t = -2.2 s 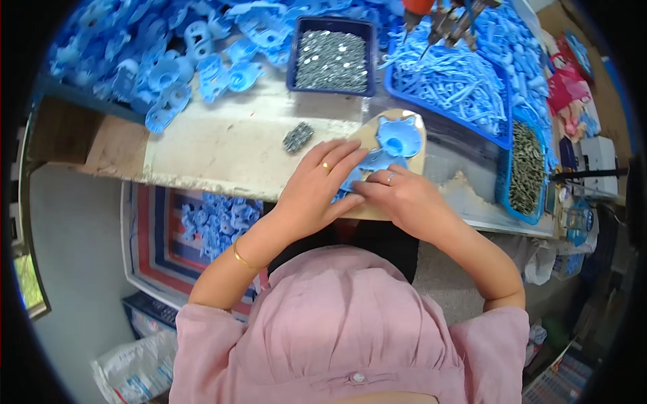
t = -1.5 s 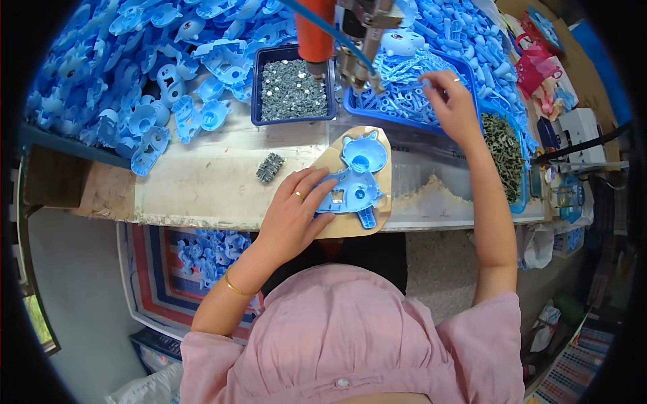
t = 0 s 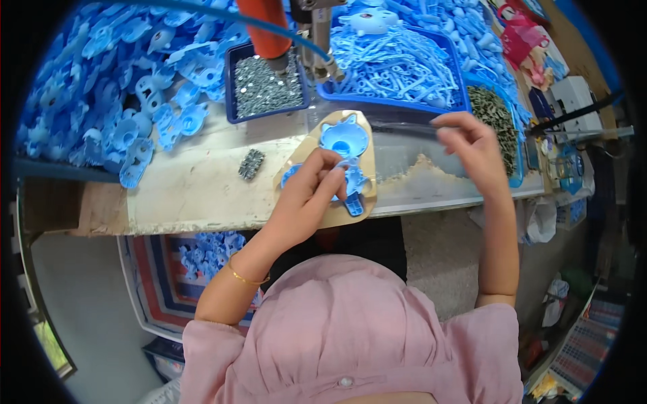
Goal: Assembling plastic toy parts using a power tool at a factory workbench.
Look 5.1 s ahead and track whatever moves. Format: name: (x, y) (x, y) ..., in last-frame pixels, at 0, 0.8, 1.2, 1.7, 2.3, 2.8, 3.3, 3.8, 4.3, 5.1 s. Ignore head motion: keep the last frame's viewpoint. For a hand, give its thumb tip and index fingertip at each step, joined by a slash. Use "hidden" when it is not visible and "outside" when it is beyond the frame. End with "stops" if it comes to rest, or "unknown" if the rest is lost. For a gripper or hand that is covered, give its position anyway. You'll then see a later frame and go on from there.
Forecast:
blue toy animal body shell: (339, 170) (339, 170) (339, 170) (325, 177) (330, 174) (307, 181) (307, 181) (307, 181) (307, 181) (305, 188)
orange electric screwdriver: (263, 26) (263, 26) (263, 26) (263, 26) (263, 26) (278, 14) (267, 7) (317, 15) (330, 24) (315, 80)
thin blue plastic lever: (344, 165) (341, 184) (333, 181) (321, 181) (326, 180) (310, 183) (310, 183) (310, 183) (310, 183) hidden
small metal spring: (437, 125) (348, 180) (334, 177) (343, 178) (344, 179) (339, 181) (339, 181) (339, 181) (339, 181) hidden
left hand: (340, 172)/(342, 170) (346, 190)/(332, 181) (338, 190)/(330, 179) (311, 187)/(304, 163) (312, 186)/(306, 183) (290, 143)/(281, 134) (282, 98)/(273, 91) (313, 142)/(304, 132) (324, 164)/(314, 157) (319, 200)/(302, 153)
right hand: (442, 131)/(436, 126) (351, 171)/(350, 171) (345, 185)/(338, 170) (350, 176)/(349, 158) (352, 171)/(348, 164) (247, 41)/outside (230, 18)/outside (277, 40)/(269, 6) (283, 56)/(266, 35) (271, 129)/(268, 116)

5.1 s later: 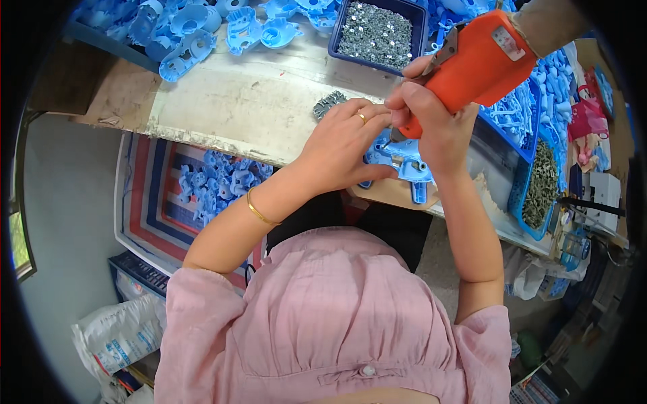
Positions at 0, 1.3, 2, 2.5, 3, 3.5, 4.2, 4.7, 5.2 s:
blue toy animal body shell: (397, 157) (427, 151) (422, 147) (441, 166) (241, 200) hidden hidden hidden hidden
orange electric screwdriver: (473, 69) (505, 5) stops
black and silver pneumatic screwdriver: hidden (550, 59) (546, 128) (522, 40) outside stops
blue toy leg piece: hidden hidden hidden hidden (547, 106) (520, 131) (424, 175) (418, 177) (418, 195)
blue toy leg piece: hidden hidden hidden hidden hidden hidden (554, 134) (463, 130) (371, 167)
left hand: (387, 173)/(396, 120) (406, 193)/(414, 163) (405, 184)/(407, 169) (394, 203)/(403, 190) (231, 222)/(225, 161) (453, 181)/(481, 154) (398, 195)/(432, 183) (402, 209)/(415, 190) (307, 26)/(312, 8)

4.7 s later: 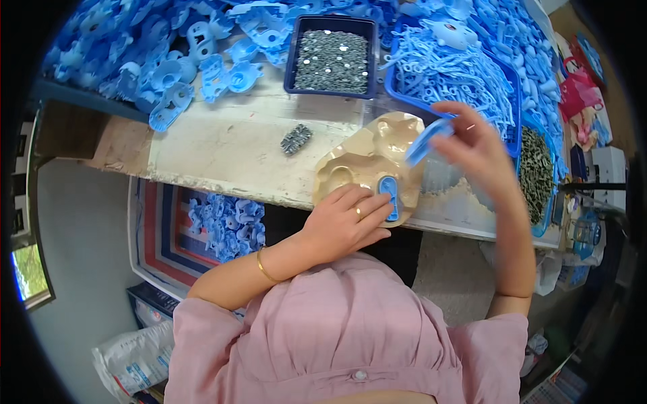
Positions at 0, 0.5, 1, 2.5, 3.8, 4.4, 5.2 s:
blue toy animal body shell: hidden (257, 26) (265, 18) (371, 169) (386, 174) (382, 166) (382, 166)
thin blue plastic lever: hidden hidden hidden hidden (454, 84) (395, 173) (400, 182)
blue toy leg piece: (388, 197) (391, 212) stops
blue toy leg piece: (429, 141) (337, 193) (334, 202) stops
left hand: (379, 229)/(388, 209) (267, 67)/(268, 49) (248, 9)/outside (334, 204)/(327, 151) (360, 197)/(370, 162) (388, 188)/(394, 175) (388, 191)/(393, 184)
right hand: (437, 138)/(436, 114) (354, 185)/(356, 162) (368, 188)/(365, 177) (380, 202)/(368, 183) (459, 88)/(460, 83) (486, 157)/(484, 149) (515, 156)/(514, 139)

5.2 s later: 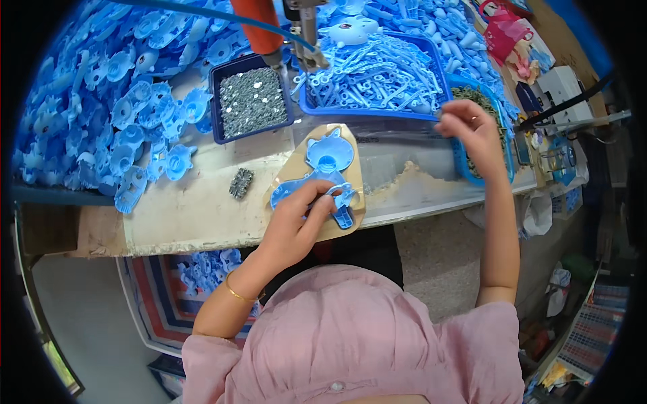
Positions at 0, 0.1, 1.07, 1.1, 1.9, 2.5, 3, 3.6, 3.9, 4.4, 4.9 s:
blue toy animal body shell: (321, 180) (321, 180) (321, 180) (321, 180) (317, 189) (317, 190) (301, 196) stops
orange electric screwdriver: (258, 25) (258, 25) (258, 25) (258, 25) (258, 25) (258, 25) (233, 3) outside (258, 39) (267, 69) (284, 96)
thin blue plastic lever: (339, 189) (340, 193) (328, 195) (327, 195) (314, 194) (315, 195) (311, 197) (311, 197) (311, 197) (311, 197) hidden
small metal spring: (439, 121) (403, 137) (334, 192) (332, 192) (334, 189) (333, 192) (327, 197) stops
left hand: (329, 201)/(333, 193) (335, 202)/(336, 196) (332, 205)/(327, 201) (331, 205)/(326, 199) (301, 201)/(294, 183) (301, 201)/(295, 198) (265, 122)/(257, 116) (269, 104)/(262, 104) (295, 161)/(284, 155) (310, 189)/(297, 183) (310, 213)/(287, 166)
right hand: (449, 119)/(443, 104) (412, 143)/(402, 127) (342, 195)/(337, 189) (340, 197)/(336, 189) (340, 187)/(338, 175) (340, 185)/(335, 178) (232, 4)/outside (228, 43)/outside (231, 96)/(234, 68) (239, 131)/(235, 98) (253, 158)/(247, 131)

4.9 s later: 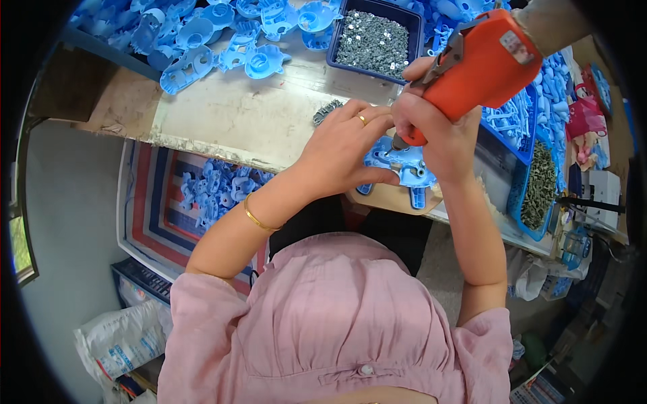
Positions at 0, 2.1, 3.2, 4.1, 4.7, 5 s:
blue toy animal body shell: (400, 162) (420, 158) (430, 163) hidden hidden hidden
orange electric screwdriver: (477, 71) hidden outside stops
black and silver pneumatic screwdriver: hidden hidden (547, 86) outside stops
blue toy leg piece: hidden hidden hidden (552, 113) (475, 185) (436, 175)
left hand: (390, 179)/(395, 124) (404, 192)/(413, 176) (400, 197)/(404, 186) (333, 210)/(348, 174) (450, 192)/(478, 170) (420, 179)/(446, 164)

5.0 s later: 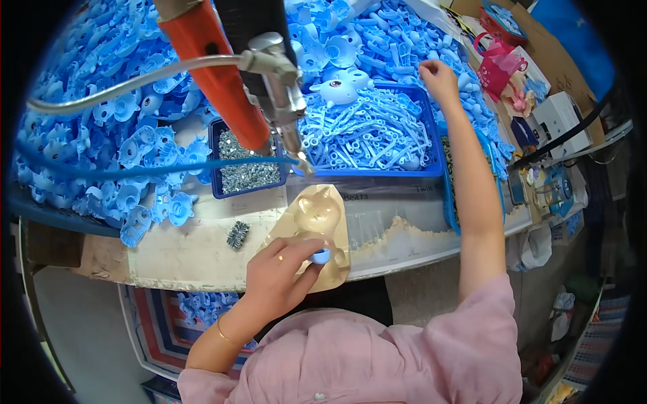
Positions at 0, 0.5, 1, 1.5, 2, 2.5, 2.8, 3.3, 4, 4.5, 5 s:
blue toy animal body shell: hidden hidden (174, 173) (174, 166) (306, 262) (515, 287) (479, 287) (327, 252) (305, 241) (304, 250) (310, 246)
blue toy leg piece: (320, 257) (288, 266) (283, 265) (279, 273) (279, 273) (279, 273) (279, 273) (279, 273) (279, 273) hidden hidden
blue toy leg piece: hidden (424, 39) (326, 267) (311, 271) (316, 275) (322, 279) stops
left hand: (314, 263)/(322, 244) (284, 284)/(290, 268) (290, 288)/(289, 272) (185, 177)/(180, 168) (283, 283)/(279, 275) (397, 301)/(404, 291) (376, 293)/(382, 287) (253, 263)/(245, 250) (283, 278)/(267, 242) (285, 276)/(276, 245) (295, 268)/(290, 241)
right hand: (415, 66)/(417, 66) (410, 42)/(420, 36) (330, 254)/(322, 240) (319, 247)/(313, 243) (317, 246)/(316, 193) (500, 299)/(491, 284) (494, 308)/(495, 290) (316, 272)/(309, 250) (321, 271)/(298, 262) (386, 133)/(384, 124) (383, 128)/(383, 121)

